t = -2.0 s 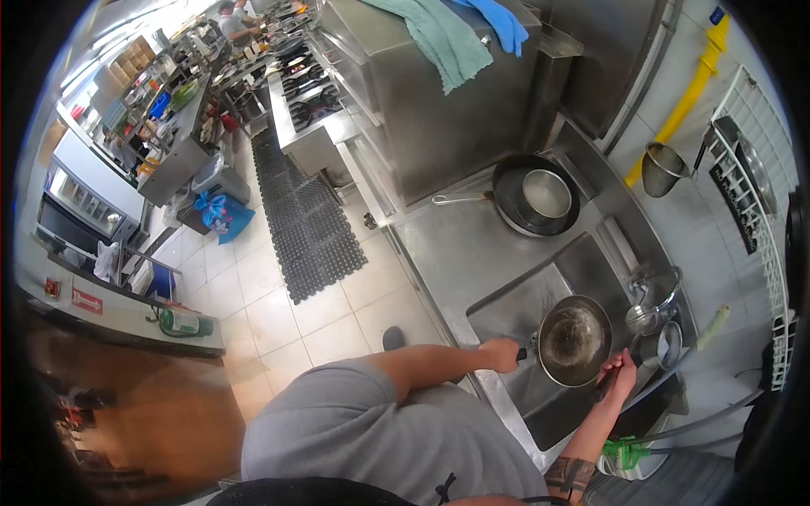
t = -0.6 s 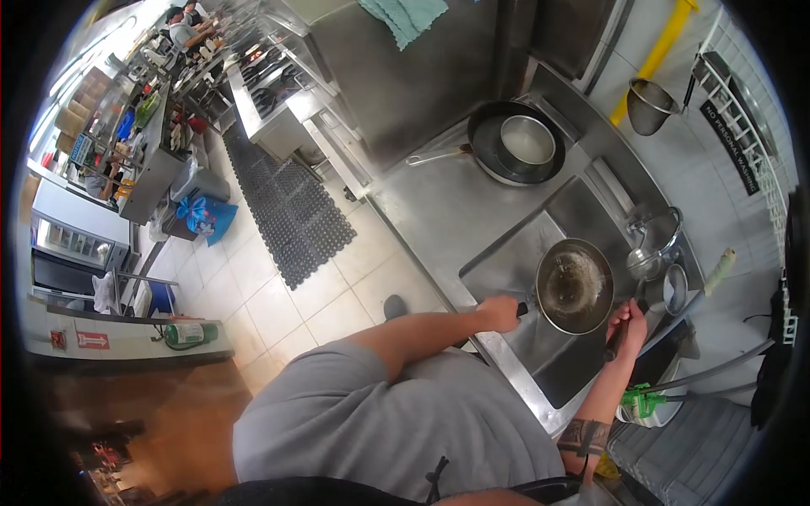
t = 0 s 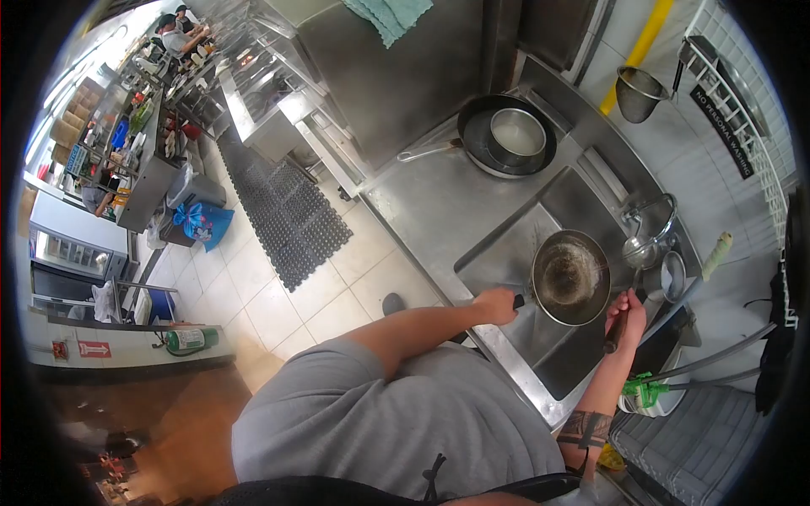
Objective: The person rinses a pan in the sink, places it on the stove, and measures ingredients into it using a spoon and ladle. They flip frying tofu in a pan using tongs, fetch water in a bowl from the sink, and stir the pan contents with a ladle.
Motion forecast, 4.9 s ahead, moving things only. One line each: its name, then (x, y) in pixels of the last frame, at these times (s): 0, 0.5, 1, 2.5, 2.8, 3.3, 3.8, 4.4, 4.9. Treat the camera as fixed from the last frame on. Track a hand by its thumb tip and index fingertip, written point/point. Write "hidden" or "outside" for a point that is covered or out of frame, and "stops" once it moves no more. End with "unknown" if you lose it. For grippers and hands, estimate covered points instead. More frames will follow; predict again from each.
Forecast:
worn frying pan with black handle: (571, 277) (570, 277) (569, 277) (571, 279) (571, 278) (564, 263) (473, 243) (326, 219) (232, 196)
long steel ladle with wooden handle: (634, 283) (635, 283) (631, 284) (646, 285) (647, 281) (609, 356) (520, 318) (289, 280) (209, 200)
left hand: (516, 315)/(507, 306) (516, 315)/(507, 306) (515, 315)/(505, 305) (516, 315)/(507, 304) (516, 315)/(506, 304) (494, 311)/(481, 301) (391, 306)/(378, 299) (276, 292)/(271, 291) (217, 254)/(215, 259)
right hand: (631, 288)/(628, 295) (632, 288)/(628, 294) (630, 290)/(626, 298) (651, 290)/(648, 294) (650, 298)/(643, 295) (563, 389)/(565, 391) (498, 378)/(521, 359) (298, 310)/(303, 310) (215, 202)/(216, 207)

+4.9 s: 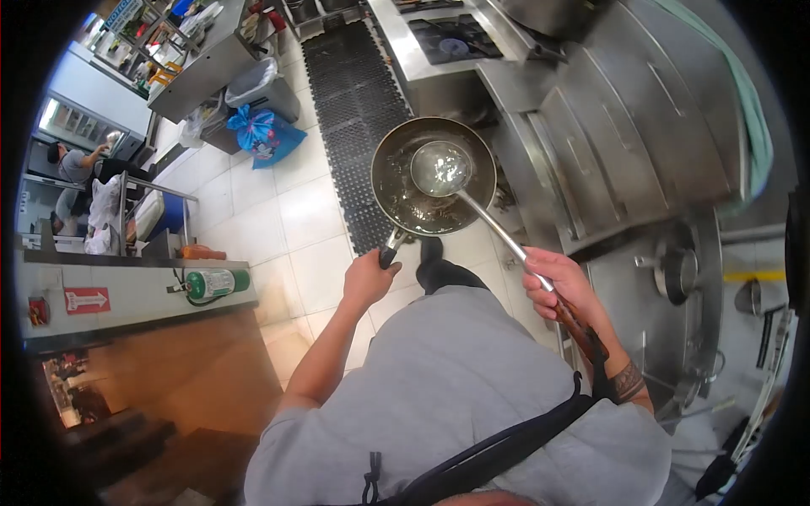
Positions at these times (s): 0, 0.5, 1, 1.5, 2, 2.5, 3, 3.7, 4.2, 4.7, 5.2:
worn frying pan with black handle: (432, 177) (392, 66) (436, 24) (456, 26) stops
long steel ladle with wooden handle: (497, 230) (430, 47) outside outside outside outside outside outside (314, 15) (305, 12) (316, 8)
small steel mixing bowl: hidden hidden hidden hidden hidden hidden hidden (203, 14) (203, 14) (203, 16) (230, 9)
pale raw meat pieces: hidden hidden hidden hidden hidden hidden hidden hidden (204, 14) (206, 17) (233, 10)
left hand: (400, 266)/(383, 266) (358, 112)/(346, 118) (387, 43)/(378, 46) (407, 33)/(400, 35) (381, 43)/(375, 44) (383, 41)/(384, 45) (382, 38)/(379, 47) (292, 73)/(287, 86) (259, 86)/(260, 90) (217, 17)/(205, 22) (228, 18)/(221, 22)
right hand: (532, 257)/(521, 259) (455, 54)/(444, 61) outside outside outside outside outside outside (322, 16)/(326, 16) (306, 7)/(312, 8) (312, 9)/(317, 9)

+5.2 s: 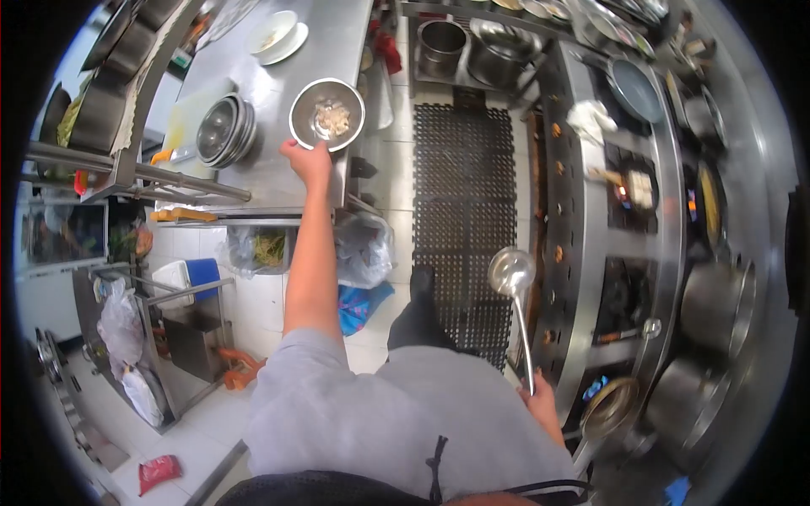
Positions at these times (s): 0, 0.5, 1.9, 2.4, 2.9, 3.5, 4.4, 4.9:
long steel ladle with wooden handle: (523, 326) (589, 445) (601, 441) (581, 292) (630, 223) (630, 251) (637, 236) (637, 236)
small steel mixing bowl: (327, 115) (607, 352) (627, 317) (279, 111) (220, 126) stops
pale raw meat pieces: (333, 119) (600, 349) hidden (607, 404) stops
left hand: (318, 141)/(300, 141) (584, 351)/(583, 343) (610, 324)/(606, 317) (283, 130)/(284, 129) (287, 111)/(297, 116) (418, 132)/(410, 139) (336, 76)/(327, 77) (350, 95)/(348, 97)
right hand: (521, 389)/(526, 382) (550, 480)/(559, 469) (565, 470)/(572, 463) (563, 368)/(565, 356) (596, 265)/(597, 269) (613, 247)/(614, 261) (497, 163)/(508, 168) (496, 139)/(504, 142)

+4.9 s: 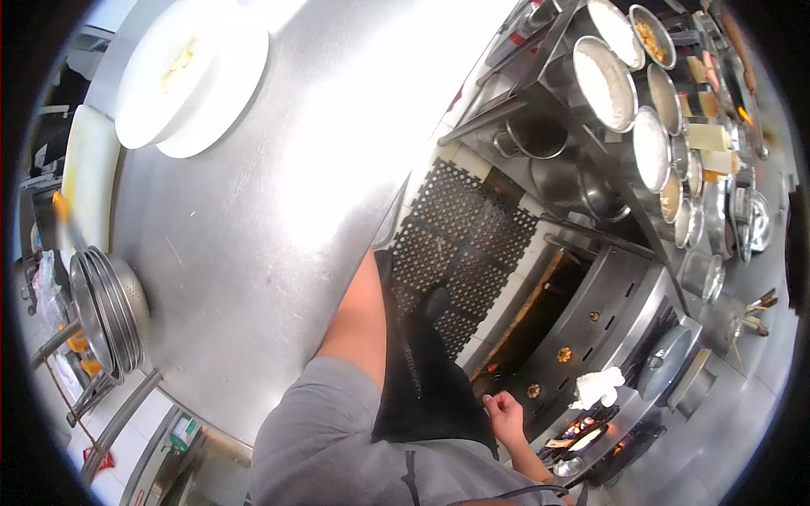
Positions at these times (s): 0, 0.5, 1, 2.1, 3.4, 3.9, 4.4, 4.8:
clear plastic tub of dried seaweed: hidden (389, 210) (519, 452) outside outside outside outside outside
round orange lid: hidden (400, 197) (525, 458) outside outside outside outside outside
left hand: (343, 162)/(341, 157) (379, 234)/(372, 217) (478, 482)/(475, 476) outside outside outside outside outside
right hand: (488, 398)/(493, 409) (491, 410)/(497, 418) (539, 456)/(552, 447) outside outside outside outside outside

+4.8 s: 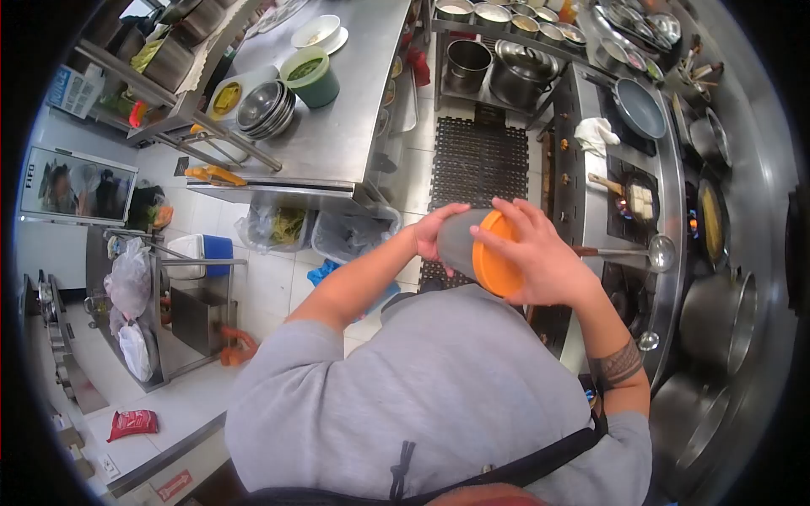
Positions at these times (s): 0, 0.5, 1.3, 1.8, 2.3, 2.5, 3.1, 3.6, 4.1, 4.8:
long steel ladle with wooden handle: (626, 252) (626, 252) (626, 252) (626, 252) (626, 252) (626, 252) (626, 252) (626, 252) (638, 252) (558, 88)
clear plastic tub of dried seaweed: (471, 245) (488, 125) hidden hidden hidden hidden hidden hidden hidden hidden
round orange lid: (499, 253) (489, 123) hidden hidden hidden hidden hidden hidden hidden hidden
left hand: (462, 203)/(488, 229) (455, 117)/(459, 123) (403, 85)/(399, 86) (397, 88)/(397, 89) (386, 87)/(389, 86) (400, 69)/(405, 70) (494, 92)/(489, 95) (531, 118)/(528, 118) (527, 204)/(523, 203) (530, 136)/(521, 135)
right hand: (512, 294)/(484, 224) (504, 120)/(507, 128) (522, 117)/(525, 120) (511, 107)/(516, 113) (512, 105)/(517, 111) (509, 97)/(513, 104) (527, 112)/(526, 118) (598, 214)/(611, 218) (601, 247)/(600, 251) (581, 194)/(582, 195)

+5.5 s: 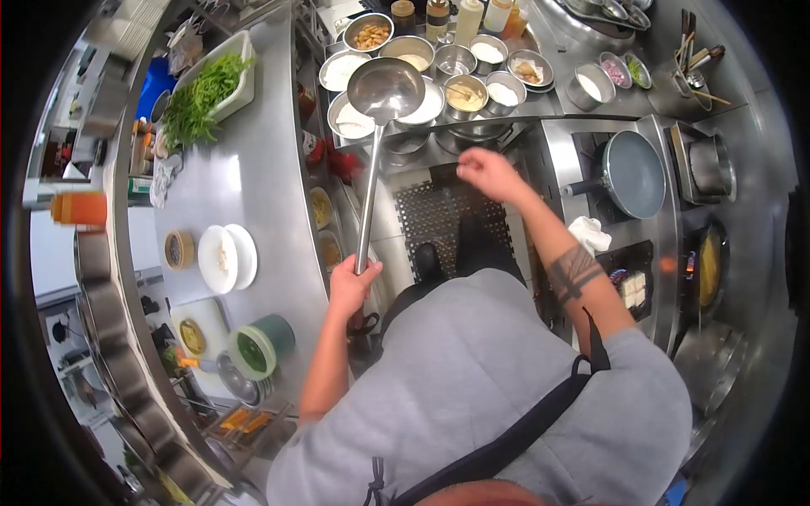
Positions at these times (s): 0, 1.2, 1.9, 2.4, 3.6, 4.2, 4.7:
long steel ladle with wooden handle: (375, 158) (406, 49) (396, 47) (405, 49) (403, 56) stops
small metal seasoning spoon: (463, 92) hidden hidden (479, 76) (474, 85) stops
left hand: (381, 265)/(371, 273) (402, 122)/(394, 131) (392, 115)/(384, 124) (396, 119)/(388, 128) (396, 127)/(387, 136) stops
right hand: (461, 173)/(463, 164) (450, 92)/(444, 86) (476, 59)/(479, 65) (491, 80)/(486, 87) (492, 85)/(487, 93) (501, 87)/(495, 92) (489, 92)/(484, 97)

